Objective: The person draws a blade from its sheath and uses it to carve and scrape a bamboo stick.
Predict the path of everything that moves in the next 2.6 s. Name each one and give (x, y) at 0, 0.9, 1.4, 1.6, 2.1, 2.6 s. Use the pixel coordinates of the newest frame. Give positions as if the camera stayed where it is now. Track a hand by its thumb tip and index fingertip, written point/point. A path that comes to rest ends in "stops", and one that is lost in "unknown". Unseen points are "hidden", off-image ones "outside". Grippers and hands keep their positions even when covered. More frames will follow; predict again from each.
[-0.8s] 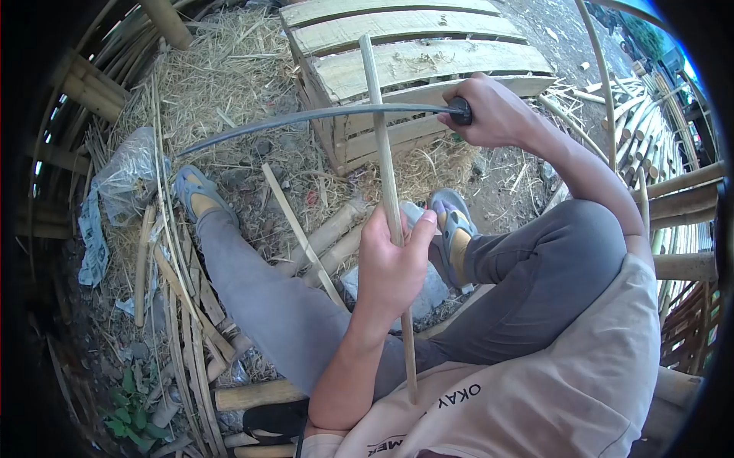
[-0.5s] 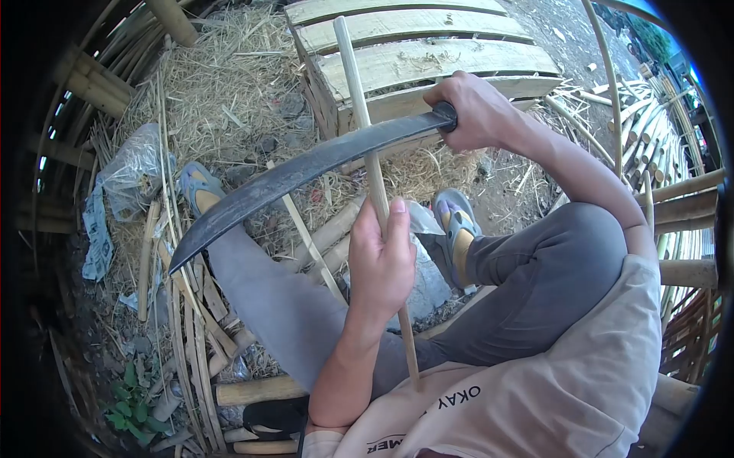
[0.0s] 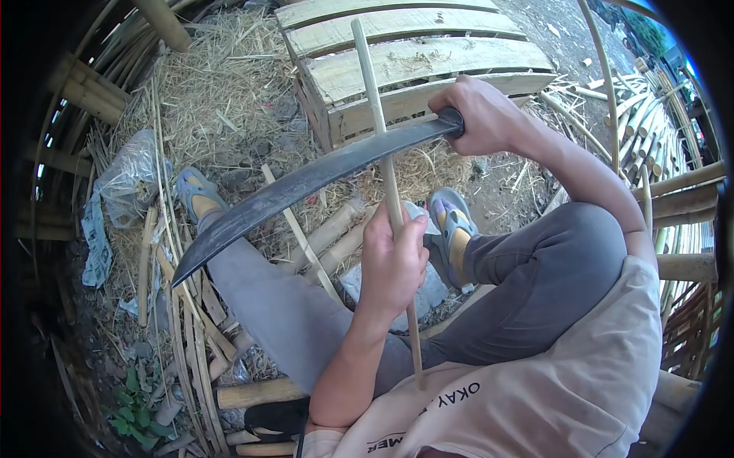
dark machete with black handle: (319, 172) (317, 151) (308, 141) (306, 154) (359, 42) (347, 114)
thin bamboo stick: (392, 200) (383, 199) (381, 212) (379, 200) (395, 220) (399, 230)
left hand: (416, 212)/(406, 223) (400, 204)/(400, 228) (417, 220)/(395, 228) (421, 238)/(396, 235) (426, 235)/(411, 241) (386, 193)/(409, 216)
right hand: (458, 127)/(457, 121) (455, 107)/(446, 99) (450, 114)/(439, 103) (443, 109)/(445, 104) (474, 73)/(473, 69) (453, 113)/(456, 100)

